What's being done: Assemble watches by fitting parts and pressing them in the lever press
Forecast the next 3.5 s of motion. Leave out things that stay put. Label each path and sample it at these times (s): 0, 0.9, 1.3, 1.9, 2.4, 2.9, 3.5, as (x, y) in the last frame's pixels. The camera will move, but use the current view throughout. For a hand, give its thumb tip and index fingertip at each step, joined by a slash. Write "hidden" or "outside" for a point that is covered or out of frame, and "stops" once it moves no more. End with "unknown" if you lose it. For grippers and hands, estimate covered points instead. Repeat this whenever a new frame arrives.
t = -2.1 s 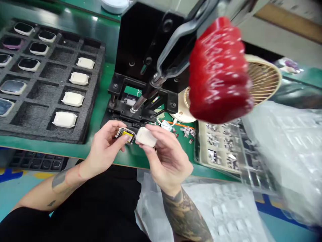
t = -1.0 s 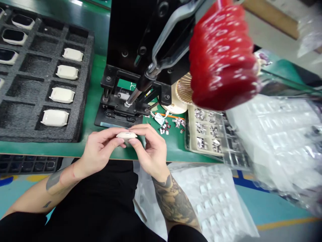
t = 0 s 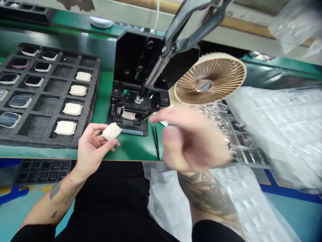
cream smartwatch case: (112, 132) (119, 129) (113, 128) (130, 141) (132, 140) (132, 135) (130, 135)
cream watch back cover: (112, 131) (119, 129) (113, 127) (130, 140) (132, 139) (133, 135) (130, 134)
tiny watch component: hidden hidden hidden hidden (211, 125) (184, 128) (138, 136)
left hand: (120, 139)/(110, 127) (120, 134)/(118, 120) (116, 134)/(112, 119) (135, 143)/(134, 137) (135, 141)/(130, 134) (133, 136)/(132, 131) (131, 136)/(132, 132)

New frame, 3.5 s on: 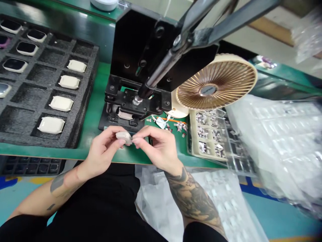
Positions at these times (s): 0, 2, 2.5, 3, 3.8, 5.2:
cream smartwatch case: (37, 36) hidden hidden (118, 153) (131, 140) (139, 145)
black tweezers: (151, 144) (151, 144) (151, 144) (155, 133) (166, 155) outside
left hand: (125, 138)/(126, 134) (57, 47)/(66, 42) unknown
right hand: (133, 138)/(135, 141) (130, 107)/(162, 128) (194, 132)/(206, 119) (157, 143)/(149, 137) (147, 148)/(148, 145) (245, 147)/(239, 134)

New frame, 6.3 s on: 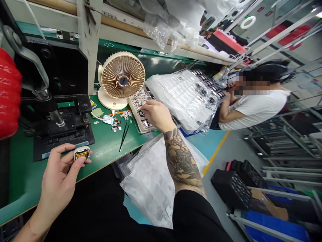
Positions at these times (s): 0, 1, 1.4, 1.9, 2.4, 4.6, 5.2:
cream smartwatch case: hidden hidden hidden hidden hidden (50, 135) (68, 139)
cream watch back cover: hidden hidden hidden hidden hidden (50, 135) (68, 139)
cream smartwatch case: (82, 154) (85, 157) (81, 160) (80, 156) (78, 152) (62, 173) (50, 162)
cream watch back cover: hidden hidden hidden hidden (169, 161) (62, 172) (50, 161)
left hand: (85, 155)/(76, 148) (90, 157)/(89, 160) (87, 158)/(86, 163) unknown
right hand: (144, 110)/(141, 112) (90, 152)/(83, 152) (85, 166)/(76, 157) (164, 172)/(162, 165) (170, 162)/(169, 155) unknown

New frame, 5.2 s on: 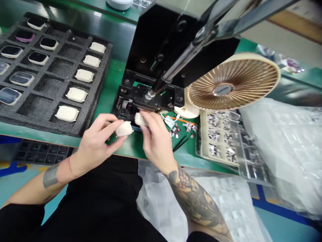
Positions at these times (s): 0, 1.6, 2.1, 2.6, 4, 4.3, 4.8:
press lever with red grip: hidden (219, 54) (176, 65) stops
cream smartwatch case: (140, 119) (42, 105) (42, 105) (42, 105) (42, 105) (42, 105) hidden
cream watch back cover: (140, 119) (42, 105) (42, 105) (42, 105) (42, 105) (42, 105) hidden
cream smartwatch case: (48, 44) (48, 44) (90, 91) (131, 138) (134, 132) (134, 130) (136, 137)
black tweezers: (180, 143) (180, 143) (180, 143) (210, 154) (180, 147) (177, 143) outside
left hand: (124, 133)/(126, 122) (30, 67)/(40, 65) unknown
right hand: (145, 123)/(138, 109) (142, 85)/(160, 38) (192, 144)/(182, 138) (195, 150)/(203, 150) (167, 147)/(174, 143) (160, 140)/(163, 138) outside

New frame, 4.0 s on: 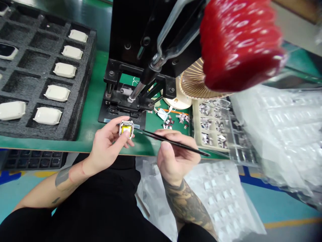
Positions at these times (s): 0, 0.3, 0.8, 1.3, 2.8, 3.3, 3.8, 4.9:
cream smartwatch case: (126, 130) (127, 128) (132, 135) (129, 137) (129, 140) hidden hidden (130, 133)
black tweezers: (174, 143) (171, 138) outside (176, 136) stops
cream watch back cover: hidden hidden hidden hidden hidden (216, 190) (233, 195) (130, 131)
left hand: (130, 132)/(130, 119) (128, 128)/(129, 117) (139, 140)/(136, 123) (136, 143)/(133, 131) (133, 141)/(130, 145) unknown
right hand: (160, 144)/(166, 140) (153, 137)/(156, 134) outside (221, 134)/(210, 125) (130, 148)/(129, 135) (208, 189)/(208, 180) (229, 196)/(231, 187) (136, 134)/(134, 128)

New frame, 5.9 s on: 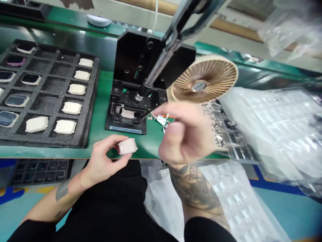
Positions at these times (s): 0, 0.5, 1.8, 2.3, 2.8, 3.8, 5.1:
press lever with red grip: hidden hidden hidden (180, 78) (163, 68) stops
cream smartwatch case: (128, 114) (124, 112) (51, 102) (46, 102) (46, 102) (46, 102) hidden
cream smartwatch case: (127, 147) (124, 142) (126, 116) hidden hidden hidden hidden
cream smartwatch case: (31, 79) (31, 79) (31, 79) (76, 108) (126, 141) (131, 135) (123, 129)
black tweezers: (175, 139) (175, 139) (175, 139) (177, 139) (179, 138) (160, 134) (192, 144)
cream watch back cover: (128, 114) (124, 112) (51, 102) (46, 102) (46, 102) (46, 102) hidden
cream watch back cover: (127, 146) (124, 141) (126, 116) hidden hidden hidden hidden
left hand: (129, 150)/(128, 140) (124, 147)/(125, 135) (46, 102)/(46, 96) unknown
right hand: (147, 126)/(140, 116) (129, 119)/(120, 111) unknown

